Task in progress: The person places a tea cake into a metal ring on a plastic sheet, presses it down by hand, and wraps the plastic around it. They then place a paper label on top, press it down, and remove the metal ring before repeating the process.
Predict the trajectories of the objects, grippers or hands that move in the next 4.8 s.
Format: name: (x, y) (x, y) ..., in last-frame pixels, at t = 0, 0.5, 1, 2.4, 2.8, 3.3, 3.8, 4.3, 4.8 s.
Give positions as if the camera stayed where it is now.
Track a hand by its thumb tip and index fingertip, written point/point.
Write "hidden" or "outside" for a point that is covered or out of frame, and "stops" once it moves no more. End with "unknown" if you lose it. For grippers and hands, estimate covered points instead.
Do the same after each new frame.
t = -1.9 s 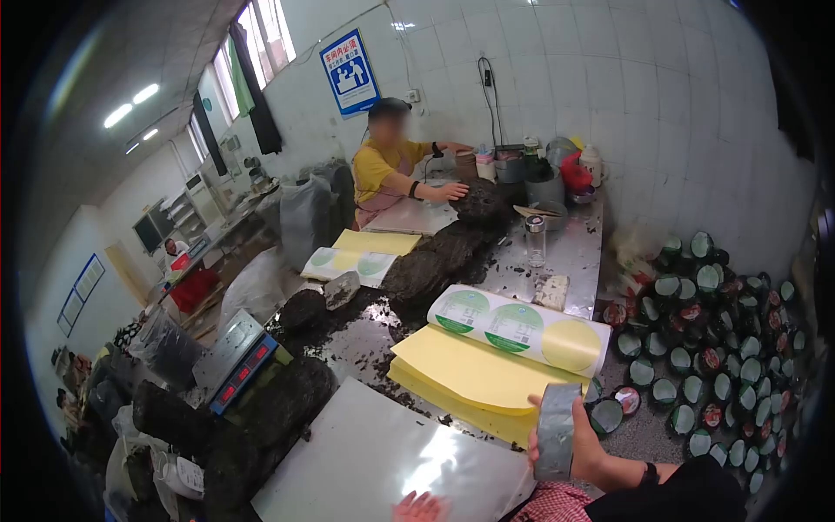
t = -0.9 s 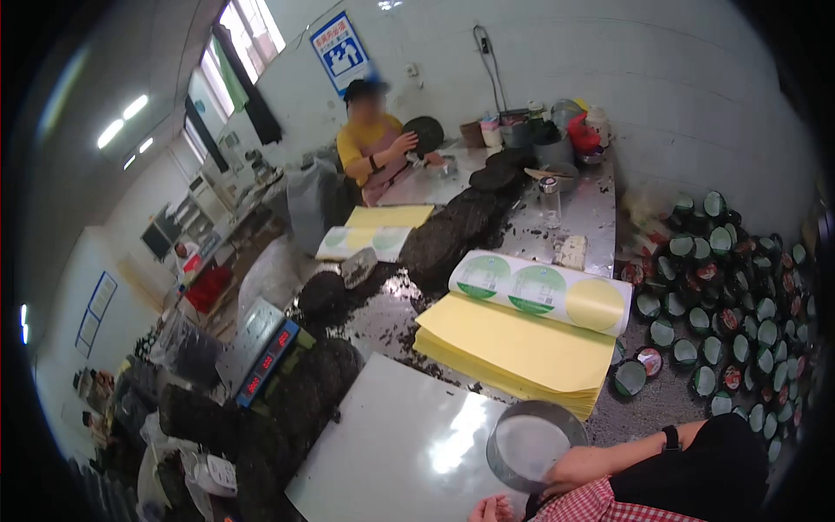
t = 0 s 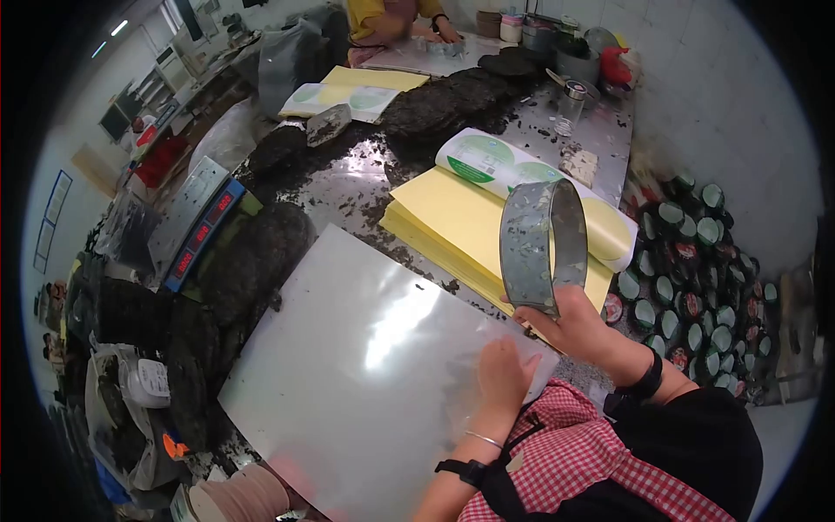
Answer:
metal ring mold: (544, 248) (414, 384) (353, 379) stops
clear plastic sheet: (378, 372) (376, 368) (364, 388) stops
dark round tea cake: hidden (262, 249) (262, 249) (236, 277) (254, 301) (355, 376) (350, 377) (352, 380) hidden
dark round tea cake: hidden hidden hidden hidden hidden (232, 276) (232, 276) (235, 281) (338, 379)
left hand: (523, 352)/(513, 356) (264, 401)/(271, 388) (439, 435)/(416, 418) outside (362, 413)/(342, 392) (370, 414)/(304, 368) (315, 381)/(277, 364) (283, 454)/(264, 452) (314, 411)/(274, 387)
right hand: (523, 316)/(512, 301) (447, 436)/(435, 433) (451, 422)/(422, 397) (248, 261)/(226, 269) (309, 298)/(254, 311) (379, 400)/(317, 363) (327, 353)/(313, 344) (231, 270)/(208, 283) (399, 396)/(360, 402)

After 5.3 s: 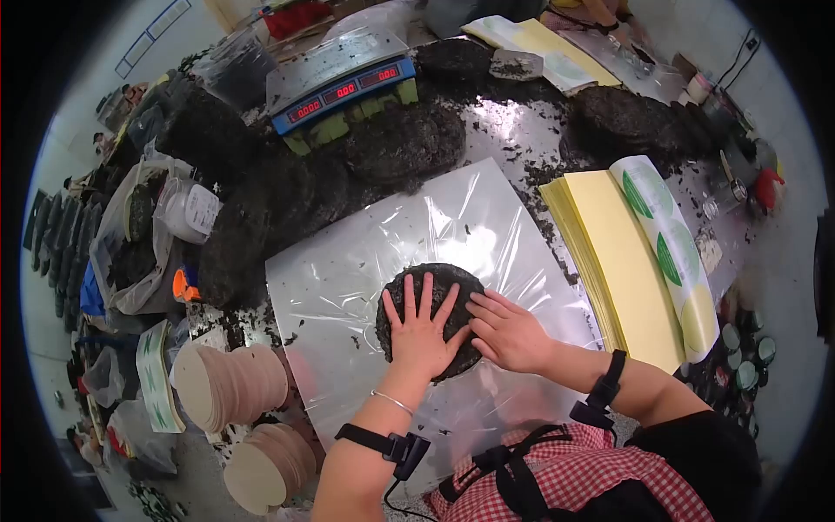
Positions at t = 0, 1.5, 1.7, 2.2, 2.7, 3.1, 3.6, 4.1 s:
clear plastic sheet: (428, 326) (405, 299) (413, 293) (458, 333) (451, 323) (446, 321) (459, 327) (457, 325)
dark round tea cake: (432, 321) (437, 324) (446, 318) (461, 319) (458, 328) stops
round green and white label: (678, 254) (678, 254) (678, 254) (678, 254) (678, 254) (685, 254) (770, 286) (453, 330)
left hand: (468, 330)/(456, 285) (458, 346)/(419, 322) (452, 316)/(439, 313) (448, 323)/(445, 311) (455, 345)/(446, 297) (457, 338)/(452, 296) (466, 335)/(455, 297) (424, 328)/(448, 305)
right hand: (474, 343)/(473, 321) (462, 323)/(444, 295) (445, 333)/(430, 289) (459, 353)/(446, 329) (451, 334)/(446, 305) (667, 280)/(667, 258) (773, 282)/(768, 276) (471, 386)/(466, 331)

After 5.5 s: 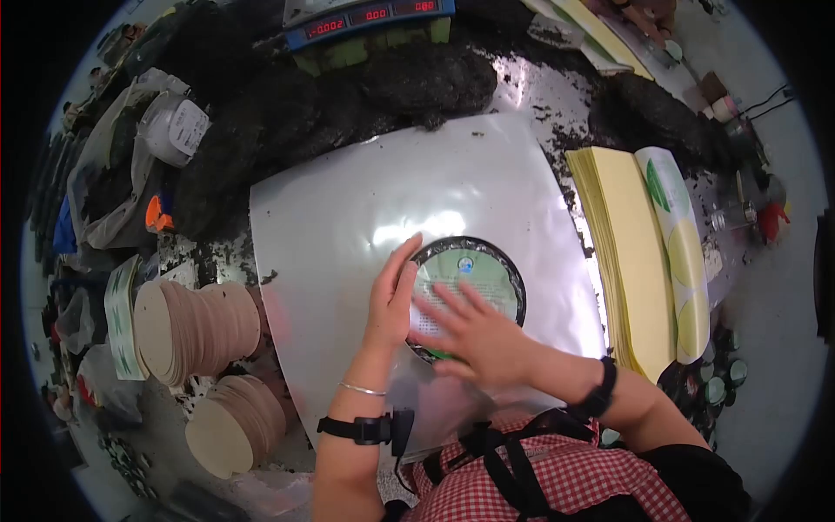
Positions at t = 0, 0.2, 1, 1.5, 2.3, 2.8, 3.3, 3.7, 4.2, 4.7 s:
metal ring mold: (463, 300) (467, 309) (650, 446) (481, 316) (458, 284) stops
clear plastic sheet: hidden hidden (450, 302) (455, 287) (428, 291) (430, 285) stops
round cardboard disc: hidden hidden hidden hidden (217, 457) (205, 476) (190, 499) outside hidden hidden
dark round tea cake: (428, 81) (428, 81) (428, 81) (428, 81) (428, 81) (428, 81) (418, 78) (499, 47) (449, 288) (451, 282)
left hand: (408, 267)/(415, 248) (435, 272)/(441, 245) (611, 363)/(603, 350) (420, 243)/(453, 257) (321, 448)/(270, 430) unknown
right hand: (449, 373)/(421, 337) (496, 395)/(463, 370) (620, 453)/(615, 429) (479, 392)/(464, 377) (579, 350)/(590, 312) unknown

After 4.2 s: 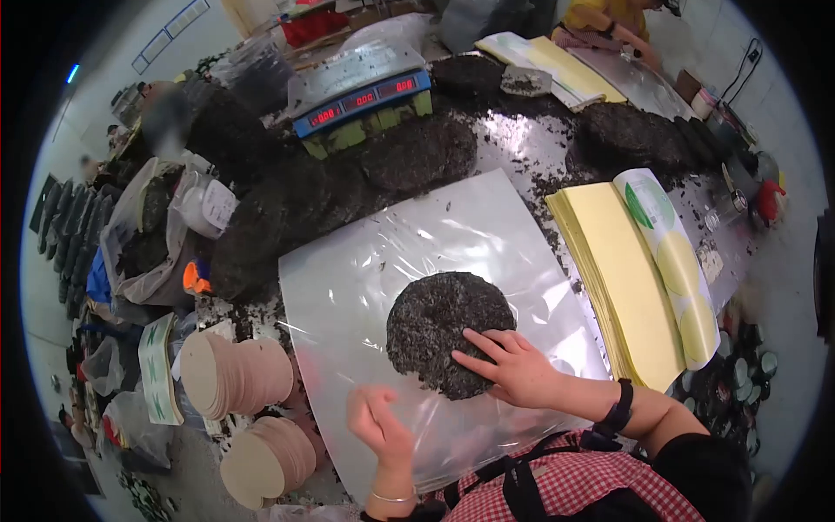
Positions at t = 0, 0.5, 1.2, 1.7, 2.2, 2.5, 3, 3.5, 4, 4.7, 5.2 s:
clear plastic sheet: (437, 339) (437, 339) (437, 339) (437, 339) (437, 339) (437, 339) (437, 339) (437, 339) (421, 342) (436, 320) (469, 332)
dark round tea cake: (419, 154) (419, 154) (408, 152) (454, 328) (456, 328) (454, 326) (455, 327) (456, 325) (456, 331) (463, 323) (464, 322)
left hand: (394, 392)/(386, 382) (465, 360)/(432, 296) (326, 369)/(310, 361) (362, 356)/(341, 330) (485, 345)/(476, 296) (492, 340)/(476, 288) (492, 344)/(479, 291) (481, 332)/(475, 294) (462, 423)/(413, 407) (412, 309)/(388, 286) (456, 334)/(457, 306)
right hand: (488, 389)/(459, 357) (482, 362)/(450, 304) (428, 150)/(398, 133) (506, 368)/(470, 358) (495, 359)/(493, 329) (496, 350)/(492, 329) (463, 237)/(474, 245) (631, 380)/(619, 392) (461, 345)/(460, 295) (457, 337)/(443, 307) (473, 335)/(465, 305)

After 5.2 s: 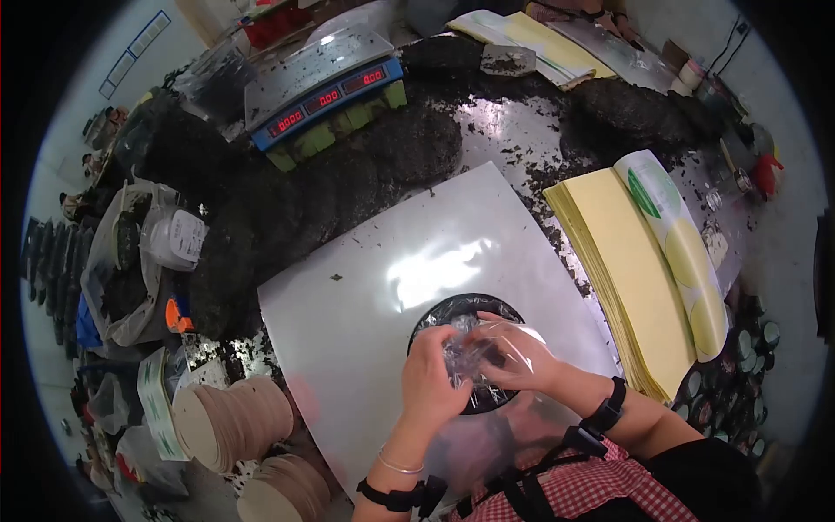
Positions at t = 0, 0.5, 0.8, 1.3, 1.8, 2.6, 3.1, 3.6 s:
metal ring mold: (468, 354) (468, 354) (468, 354) (468, 354) (468, 354) (459, 385) (662, 480) (700, 460)
clear plastic sheet: (472, 352) (460, 346) (470, 352) (476, 351) (469, 352) (459, 387) (484, 386) hidden
dark round tea cake: (468, 354) (470, 354) (473, 355) (474, 352) (469, 352) (459, 387) (484, 386) hidden
round green and white label: (651, 188) (651, 188) (651, 188) (700, 181) (469, 353) (458, 395) (488, 394) hidden
left hand: (460, 365)/(459, 336) (458, 360)/(457, 320) (476, 369)/(470, 327) (489, 364)/(466, 315) (469, 356)/(474, 329) (401, 366)/(399, 343) (478, 389)/(428, 372) (622, 380)/(610, 376)
right hand: (479, 364)/(467, 332) (462, 356)/(463, 337) (588, 243)/(587, 224) (723, 195)/(716, 206) (492, 402)/(487, 348) (457, 436)/(425, 409) (624, 485)/(592, 489) (701, 450)/(688, 426)

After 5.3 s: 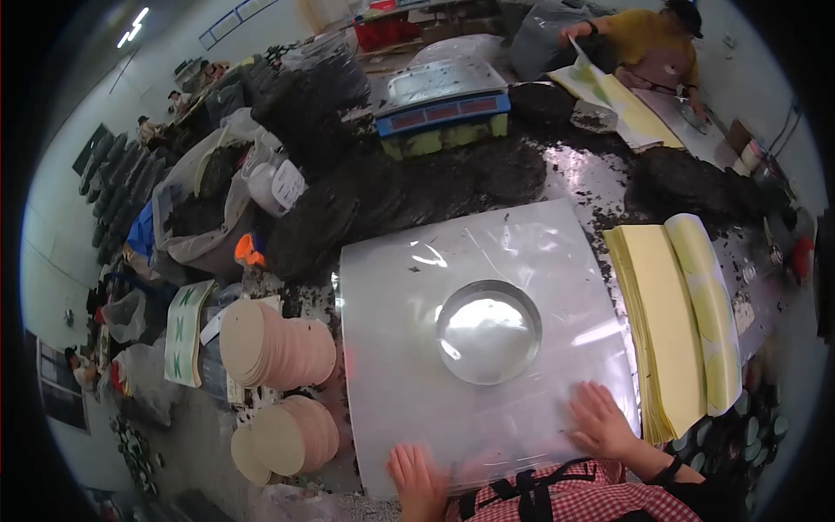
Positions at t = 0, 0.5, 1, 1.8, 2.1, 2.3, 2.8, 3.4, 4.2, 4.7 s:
round cardboard disc: (277, 440) (278, 439) (279, 439) (324, 413) (492, 329) hidden hidden hidden hidden hidden
dark round tea cake: (506, 171) (506, 171) (514, 176) (548, 250) (520, 257) (490, 333) (486, 338) (488, 351) hidden hidden
dark round tea cake: hidden hidden hidden (511, 176) (511, 176) (511, 176) (511, 176) (511, 176) (495, 328) (487, 329)

